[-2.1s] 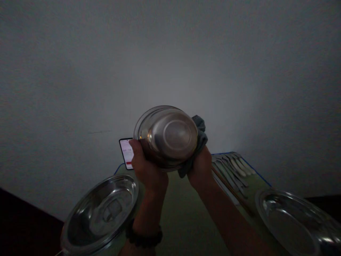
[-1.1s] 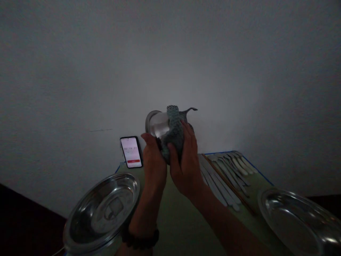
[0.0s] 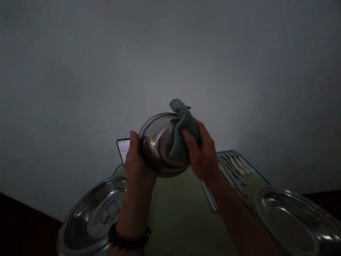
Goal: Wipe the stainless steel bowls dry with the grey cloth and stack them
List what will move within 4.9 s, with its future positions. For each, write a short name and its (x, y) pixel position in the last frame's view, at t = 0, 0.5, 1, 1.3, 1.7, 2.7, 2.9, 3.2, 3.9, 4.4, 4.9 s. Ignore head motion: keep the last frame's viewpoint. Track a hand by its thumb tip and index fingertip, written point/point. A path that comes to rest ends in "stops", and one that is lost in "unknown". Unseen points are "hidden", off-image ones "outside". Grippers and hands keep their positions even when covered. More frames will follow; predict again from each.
small stainless steel bowl: (169, 143) (167, 140) (166, 137) (165, 128) (163, 128) (171, 135) (163, 131) (160, 135) (172, 138) (166, 144) (169, 152)
grey cloth: (182, 131) (172, 130) (194, 125) (180, 133) (180, 135) (162, 140) (162, 141) (172, 138) (164, 146) (183, 137) (170, 143)
right hand: (184, 131)/(183, 121) (165, 147)/(169, 120) (197, 129)/(190, 120) (172, 146)/(191, 120) (170, 150)/(187, 121) (156, 160)/(152, 145) (163, 154)/(160, 136) (168, 154)/(183, 126) (160, 160)/(159, 142) (174, 149)/(184, 129) (165, 153)/(172, 133)

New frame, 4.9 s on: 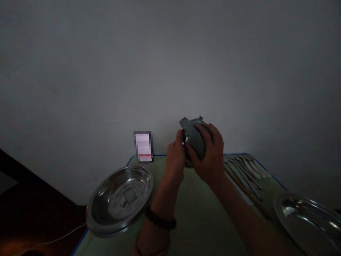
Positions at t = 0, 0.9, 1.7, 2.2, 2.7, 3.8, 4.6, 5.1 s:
small stainless steel bowl: (192, 145) (192, 137) (201, 140) (184, 130) (199, 139) (199, 142) (195, 155) (185, 141)
grey cloth: (194, 137) (220, 125) (207, 128) (206, 131) (214, 121) (213, 124) (208, 130) (219, 129)
left hand: (186, 130)/(196, 143) (164, 126)/(181, 125) (192, 124)/(201, 148) (162, 126)/(180, 120) (185, 122)/(190, 143) unknown
right hand: (188, 146)/(196, 126) (212, 135)/(213, 121) (193, 140)/(211, 119) (192, 141)/(208, 120) (206, 132)/(211, 119) (211, 133)/(211, 123) (206, 132)/(202, 138) (214, 127)/(203, 130)

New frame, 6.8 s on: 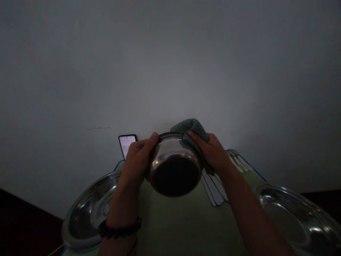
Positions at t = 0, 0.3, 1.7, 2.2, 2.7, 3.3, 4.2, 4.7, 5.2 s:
small stainless steel bowl: (174, 164) (168, 148) (167, 142) (181, 144) (180, 148) (178, 149) (183, 148) (173, 135) (171, 149)
grey cloth: (193, 135) (197, 133) (193, 141) (205, 135) (201, 136) (199, 137) (206, 133) (204, 134) (197, 132)
left hand: (157, 134)/(159, 151) (142, 135)/(144, 140) (142, 140)/(152, 139) (152, 140)/(164, 140) (147, 142)/(142, 140) (149, 145)/(147, 143) (160, 134)/(168, 141) unknown
right hand: (187, 132)/(185, 143) (189, 128)/(183, 138) (193, 132)/(183, 137) (201, 125)/(196, 135) (197, 127)/(193, 136) (194, 129)/(191, 138) (201, 125)/(196, 132) (204, 127)/(195, 129) (194, 126)/(186, 135)

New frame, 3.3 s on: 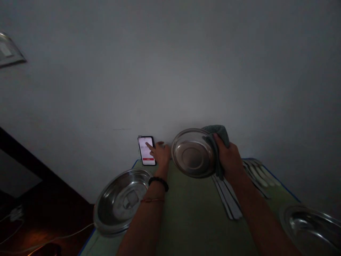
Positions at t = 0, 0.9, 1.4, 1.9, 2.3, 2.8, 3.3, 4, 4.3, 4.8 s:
small stainless steel bowl: (194, 152) (200, 152) (191, 139) (191, 152) (185, 134) (178, 144) (195, 153) (221, 167) (233, 174) (239, 177)
grey cloth: (218, 142) (227, 139) (224, 141) (217, 139) (213, 142) (196, 151) (190, 187) (203, 200) stops
wide-rimmed stainless steel bowl: (314, 231) (314, 231) (314, 231) (314, 231) (314, 231) (314, 231) (314, 231) (314, 231) outside (307, 203)
left hand: (165, 146)/(163, 143) (177, 136)/(184, 144) unknown
right hand: (213, 134)/(208, 142) (220, 130)/(214, 136) (224, 132)/(213, 133) (213, 131)/(204, 139) (213, 136)/(202, 140) (198, 160)/(187, 152) (198, 201)/(194, 171) (293, 202)/(273, 183) (319, 219)/(300, 207) (284, 177)/(277, 180)

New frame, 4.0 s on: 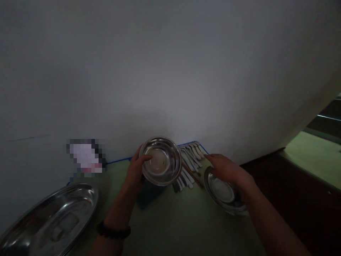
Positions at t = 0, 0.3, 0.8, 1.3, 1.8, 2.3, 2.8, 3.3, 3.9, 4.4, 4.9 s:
small stainless steel bowl: (160, 161) (170, 164) (174, 166) (186, 171) (224, 187) (218, 187) hidden hidden hidden hidden hidden
grey cloth: (149, 195) (149, 195) (149, 195) (149, 195) (149, 195) (149, 195) (138, 193) (136, 192) (146, 155) (167, 137) (144, 157)
wide-rimmed stainless steel bowl: (226, 191) (230, 196) (208, 170) (187, 167) (224, 179) (219, 184) stops
stainless steel bowl with label residue: (51, 222) (51, 222) (51, 222) (51, 222) (51, 222) (51, 222) (51, 222) (49, 233) (104, 170) (146, 147) (142, 177)
left hand: (153, 154)/(150, 143) (163, 155)/(160, 147) (163, 150)/(169, 150) (166, 149)/(182, 153) (203, 175)/(202, 169) (182, 172)/(182, 170) unknown
right hand: (210, 169)/(202, 160) (221, 174)/(215, 170) (203, 155)/(201, 158) (193, 155)/(191, 151) (222, 161)/(222, 165) (199, 159)/(199, 155) (149, 194)/(146, 185) (152, 198)/(145, 187) (154, 143)/(150, 148) (165, 147)/(171, 135) (151, 155)/(149, 153)

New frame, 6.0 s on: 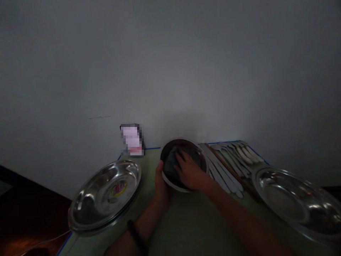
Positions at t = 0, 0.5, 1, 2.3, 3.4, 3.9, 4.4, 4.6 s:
grey cloth: (180, 162) (171, 167) (183, 166) (190, 166) (185, 168) (190, 167) (192, 164) (187, 165)
stainless steel bowl with label residue: (184, 165) (181, 164) hidden (178, 162) (178, 158) (176, 157) (180, 155) (179, 155)
right hand: (174, 164)/(176, 153) (164, 180)/(152, 167) (178, 172)/(181, 158) (180, 173)/(182, 159) (173, 178)/(173, 165) (176, 177)/(176, 165) (180, 174)/(179, 164) (176, 177)/(173, 167)

